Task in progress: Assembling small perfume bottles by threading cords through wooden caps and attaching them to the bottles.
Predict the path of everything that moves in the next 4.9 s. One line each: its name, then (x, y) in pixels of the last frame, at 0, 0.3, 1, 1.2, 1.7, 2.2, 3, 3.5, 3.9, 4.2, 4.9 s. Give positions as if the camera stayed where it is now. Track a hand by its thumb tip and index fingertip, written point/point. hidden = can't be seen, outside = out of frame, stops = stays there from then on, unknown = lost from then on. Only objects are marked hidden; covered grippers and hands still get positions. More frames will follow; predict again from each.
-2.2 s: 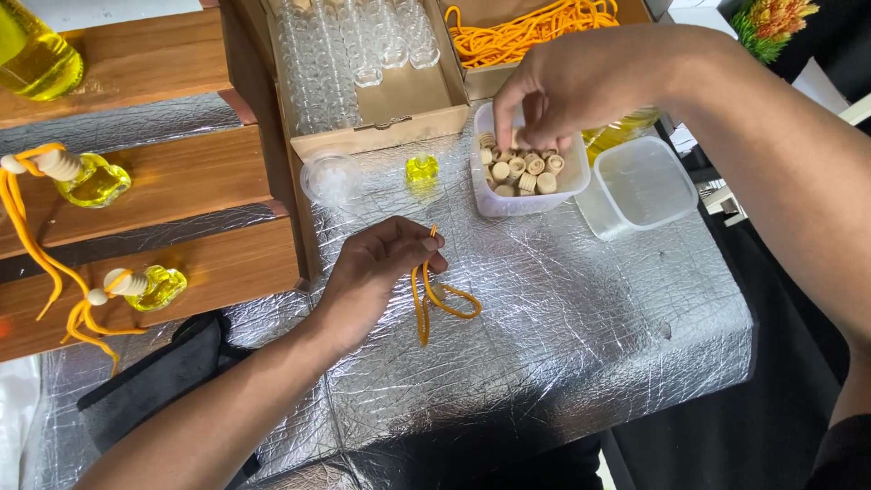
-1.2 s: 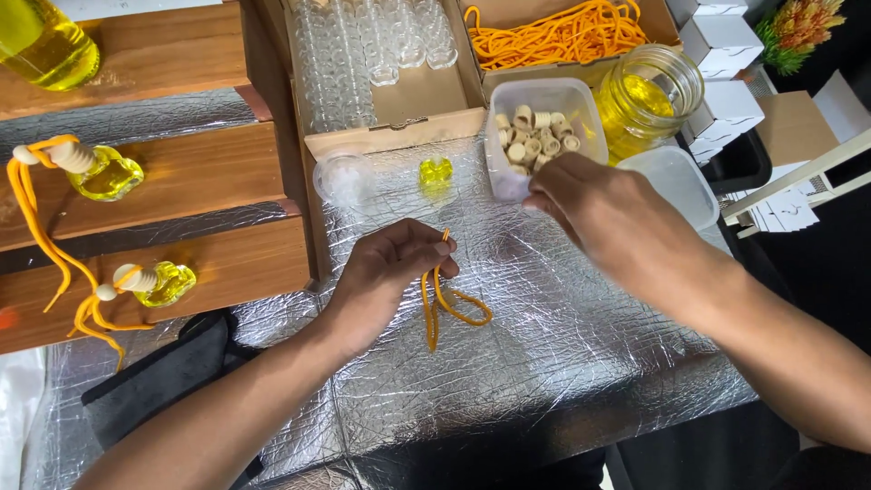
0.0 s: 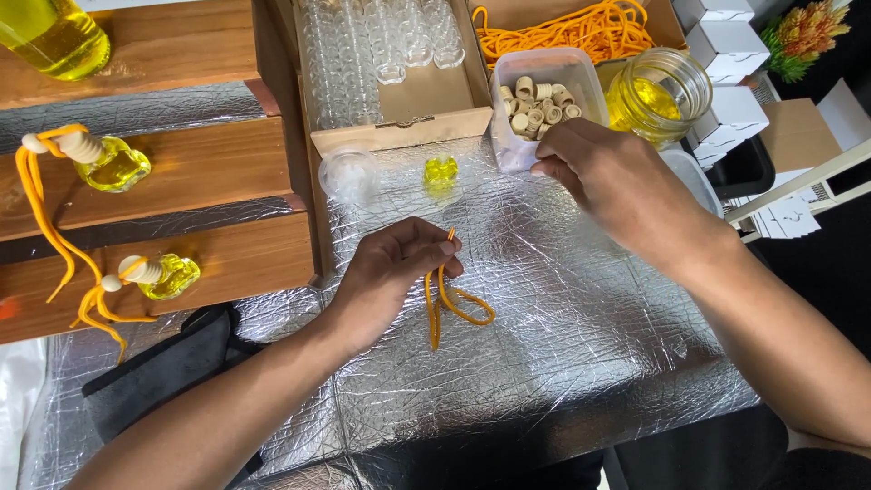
orange cord: (442, 289) (442, 288) (438, 283) (438, 276) (439, 275) (437, 277) (442, 278) (442, 281) (450, 270) (446, 266) (473, 218)
ribbed wooden cap: (450, 295) (450, 295) (448, 290) (449, 283) (448, 283) (446, 286) (441, 291) (444, 291) (441, 287) (436, 284) (442, 281)
small round wooden bead: hidden hidden (457, 210) (456, 215) (453, 217) (449, 222) (446, 234) hidden hidden hidden hidden
left hand: (450, 250)/(456, 251) (452, 251)/(455, 250) (443, 242)/(448, 246) (446, 235)/(455, 238) (445, 237)/(450, 244) (445, 238)/(451, 245) (445, 239)/(455, 230) (447, 239)/(456, 229) (451, 241)/(458, 233) stops
right hand: (539, 177)/(537, 165) (562, 171)/(557, 162) (467, 216)/(453, 197) (466, 213)/(451, 207) (467, 219)/(458, 214) (460, 229)/(454, 219) (450, 246)/(445, 228) (452, 235)/(449, 230) (467, 207)/(465, 214) (463, 199)/(455, 201) (489, 179)/(480, 190)

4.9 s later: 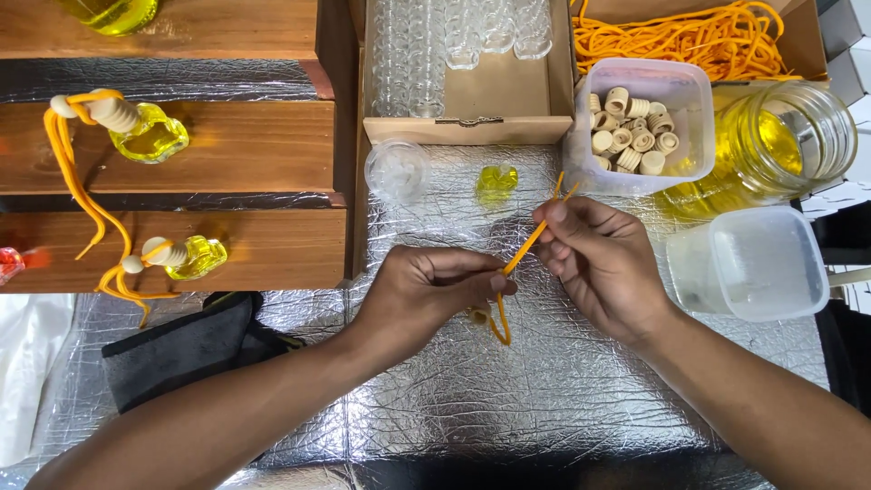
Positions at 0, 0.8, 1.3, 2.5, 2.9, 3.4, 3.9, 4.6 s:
orange cord: (525, 248) (519, 243) (517, 250) (554, 224) (551, 227) (535, 235) (540, 227) (545, 246)
ribbed wooden cap: (478, 314) (474, 306) (476, 317) (491, 270) hidden hidden hidden (497, 280)
left hand: (502, 283)/(511, 267) (498, 277)/(508, 257) (510, 280)/(518, 264) (504, 287)/(500, 268) (508, 279)/(477, 298) (492, 268)/(505, 264) (502, 272)/(505, 278) (511, 296)/(503, 287)
right hand: (552, 206)/(538, 214) (507, 263)/(501, 255) (516, 235)/(500, 232) (525, 240)/(519, 232) (529, 241)/(522, 240) (510, 250)/(505, 247) (511, 238)/(516, 247) (516, 261)/(514, 259)

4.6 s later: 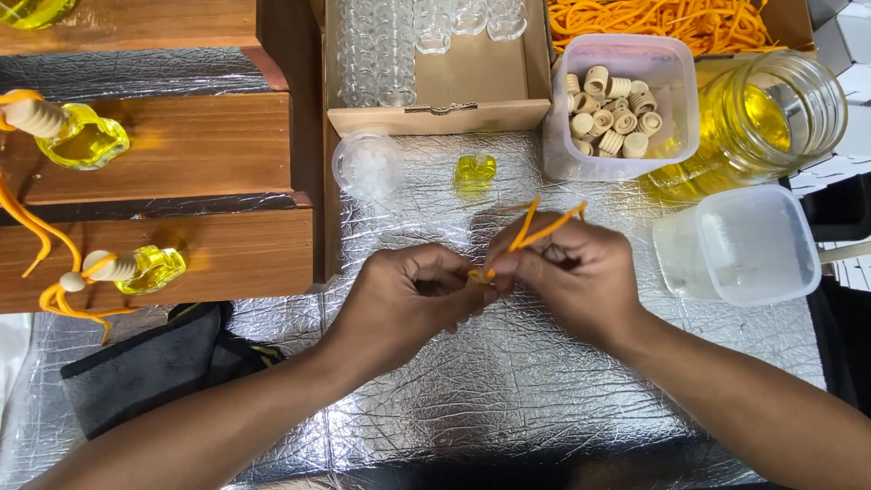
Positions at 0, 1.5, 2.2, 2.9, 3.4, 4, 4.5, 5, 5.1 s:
orange cord: (524, 240) (564, 174) (565, 169) (500, 187) (492, 206) (488, 193) (497, 187) stops
ribbed wooden cap: (476, 278) (523, 205) (526, 204) (495, 231) (484, 237) (493, 236) stops
small glass bottle of yellow perfume: (475, 171) (475, 171) (475, 206) (484, 268) (473, 263) (477, 266) stops
left hand: (491, 294)/(483, 284) (460, 249)/(482, 218) (478, 236)/(480, 226) (495, 288)/(473, 240) (487, 281)/(463, 234) (491, 286)/(470, 241) (476, 277)/(471, 242) (484, 284)/(468, 268) (484, 290)/(459, 256)
right hand: (494, 257)/(492, 255) (531, 204)/(531, 199) (537, 193)/(529, 189) (510, 225)/(500, 207) (497, 231)/(486, 213) (491, 245)/(488, 233) (495, 232)/(492, 214) (499, 236)/(499, 219) (493, 243)/(496, 225)

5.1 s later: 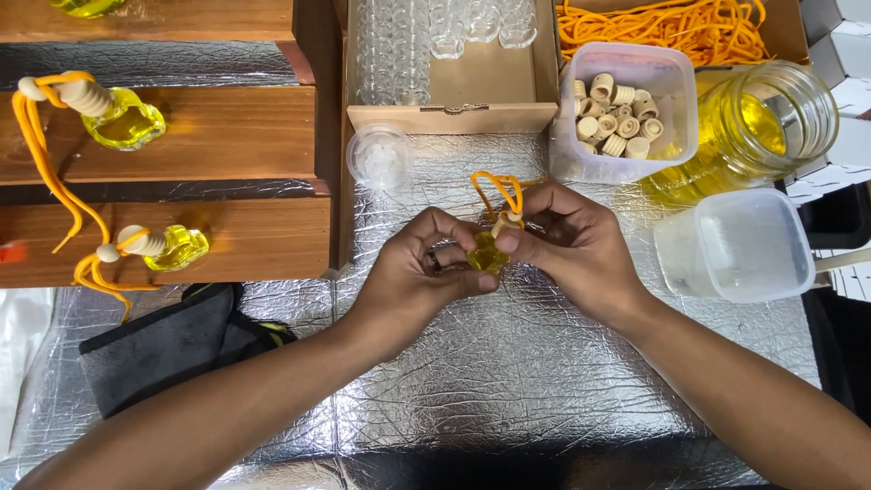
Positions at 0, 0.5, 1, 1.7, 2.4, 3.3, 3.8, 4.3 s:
orange cord: (504, 186) (496, 189) (498, 193) (525, 188) (528, 189) (517, 191) stops
left hand: (491, 280)/(468, 248) (487, 270)/(464, 237) (493, 272)/(456, 234) (493, 288)/(467, 244) (491, 278)/(494, 261) (486, 273)/(463, 263) (492, 281)/(478, 242) (477, 254)/(508, 242)
right hand: (501, 235)/(504, 219) (496, 239)/(495, 227) (500, 248)/(490, 228) (496, 244)/(517, 235) (501, 245)/(507, 232) (501, 242)/(502, 235) (502, 242)/(498, 233) (506, 237)/(495, 228)

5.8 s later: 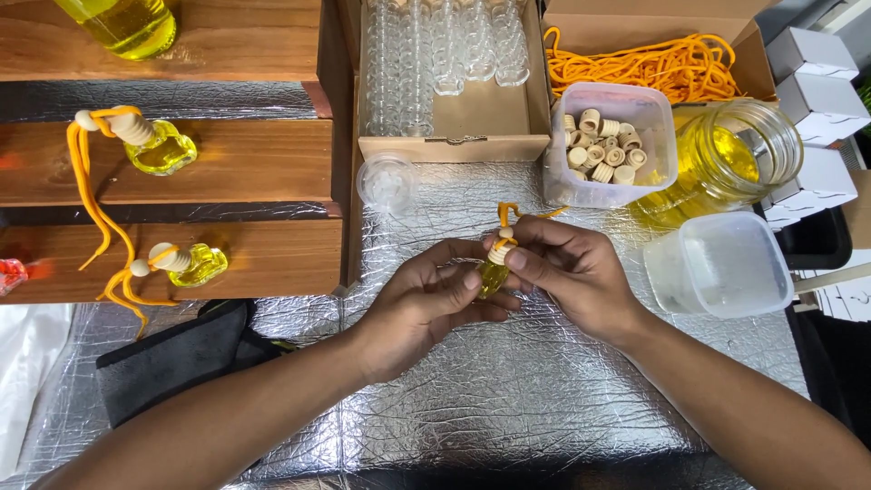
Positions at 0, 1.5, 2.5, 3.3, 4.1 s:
orange cord: (508, 212) (463, 231) (536, 250) (492, 224) (549, 197)
ribbed wooden cap: (501, 252) (492, 256) (516, 315) (497, 264) (517, 201)
small round wooden bead: (506, 233) hidden (528, 303) (506, 248) (526, 188)
small glass bottle of yellow perfume: (490, 278) (487, 279) (502, 323) (484, 279) (505, 222)
left hand: (479, 273)/(496, 253) (500, 293)/(506, 275) (511, 333)/(526, 306) (479, 291)/(500, 248) (479, 307)/(482, 311)
right hand: (508, 256)/(492, 248) (488, 264)/(479, 258) (532, 230)/(507, 235) (511, 277)/(503, 200) (514, 227)/(516, 203)

